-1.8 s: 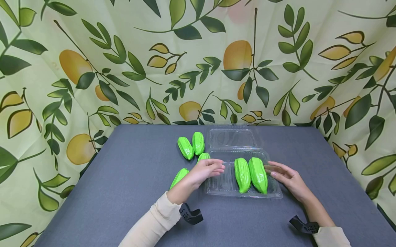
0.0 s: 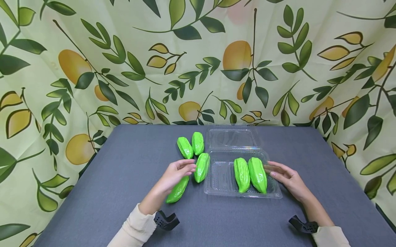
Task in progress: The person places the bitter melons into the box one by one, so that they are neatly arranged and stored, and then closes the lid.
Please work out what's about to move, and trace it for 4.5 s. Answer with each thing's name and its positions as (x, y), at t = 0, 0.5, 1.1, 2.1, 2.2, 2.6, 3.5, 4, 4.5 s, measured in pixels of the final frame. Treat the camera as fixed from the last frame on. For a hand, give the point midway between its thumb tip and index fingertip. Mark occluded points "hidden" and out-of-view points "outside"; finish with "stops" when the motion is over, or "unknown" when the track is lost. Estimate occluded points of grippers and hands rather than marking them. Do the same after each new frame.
green bitter melon: (178, 188) (178, 188) (178, 188) (179, 185) (179, 185) (179, 186) (179, 185) (179, 182) (181, 180)
left hand: (196, 165) (185, 164) (178, 170) (180, 177) (180, 177) (180, 179) (180, 179) (180, 176) (180, 174)

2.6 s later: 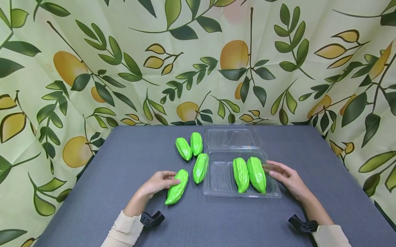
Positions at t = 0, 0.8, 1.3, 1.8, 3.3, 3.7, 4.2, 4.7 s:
green bitter melon: (178, 187) (177, 187) (177, 184) (179, 181) (187, 174) (189, 173) (193, 171) (198, 170)
left hand: (179, 180) (179, 180) (179, 177) (179, 175) (184, 166) (186, 164) (190, 163) (194, 161)

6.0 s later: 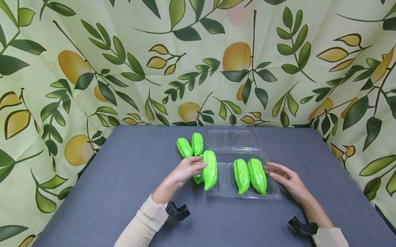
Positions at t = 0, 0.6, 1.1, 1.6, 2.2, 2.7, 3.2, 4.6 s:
green bitter melon: (210, 169) (214, 169) (219, 169) (224, 170) (229, 171) (230, 172) (231, 174) (228, 176)
left hand: (206, 162) (211, 161) (216, 161) (222, 162) (228, 164) (228, 164) (229, 166) (230, 167)

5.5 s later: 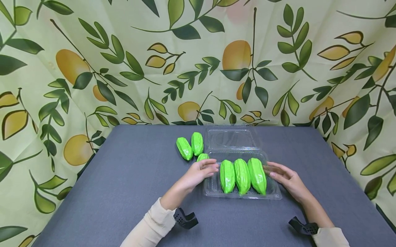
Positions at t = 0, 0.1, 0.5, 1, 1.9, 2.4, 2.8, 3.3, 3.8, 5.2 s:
green bitter melon: (202, 162) (202, 162) (202, 162) (202, 162) (201, 168) (201, 168) (201, 168) (201, 168) (198, 170) (192, 164)
left hand: (218, 166) (216, 166) (210, 164) (199, 165) (199, 168) (199, 169) (200, 169) (200, 170) (197, 171) (191, 166)

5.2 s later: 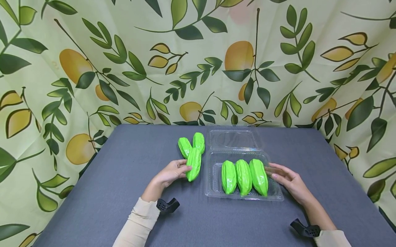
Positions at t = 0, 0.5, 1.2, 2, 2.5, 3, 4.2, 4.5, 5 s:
green bitter melon: (194, 164) (193, 162) (198, 162) (204, 163) (208, 165) (213, 168) (218, 170) stops
left hand: (192, 166) (193, 164) (199, 164) (205, 166) (207, 167) (211, 170) (216, 168) (216, 170) (220, 166)

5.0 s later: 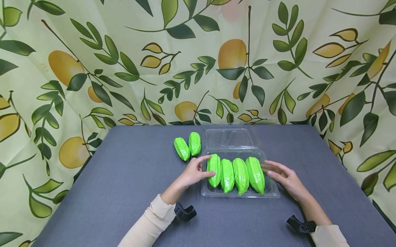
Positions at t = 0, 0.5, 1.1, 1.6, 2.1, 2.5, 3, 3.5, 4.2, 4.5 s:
left hand: (216, 165) (216, 166) (211, 165) (198, 160) (189, 155) (184, 151) (178, 150) (176, 149) (178, 148) (179, 147)

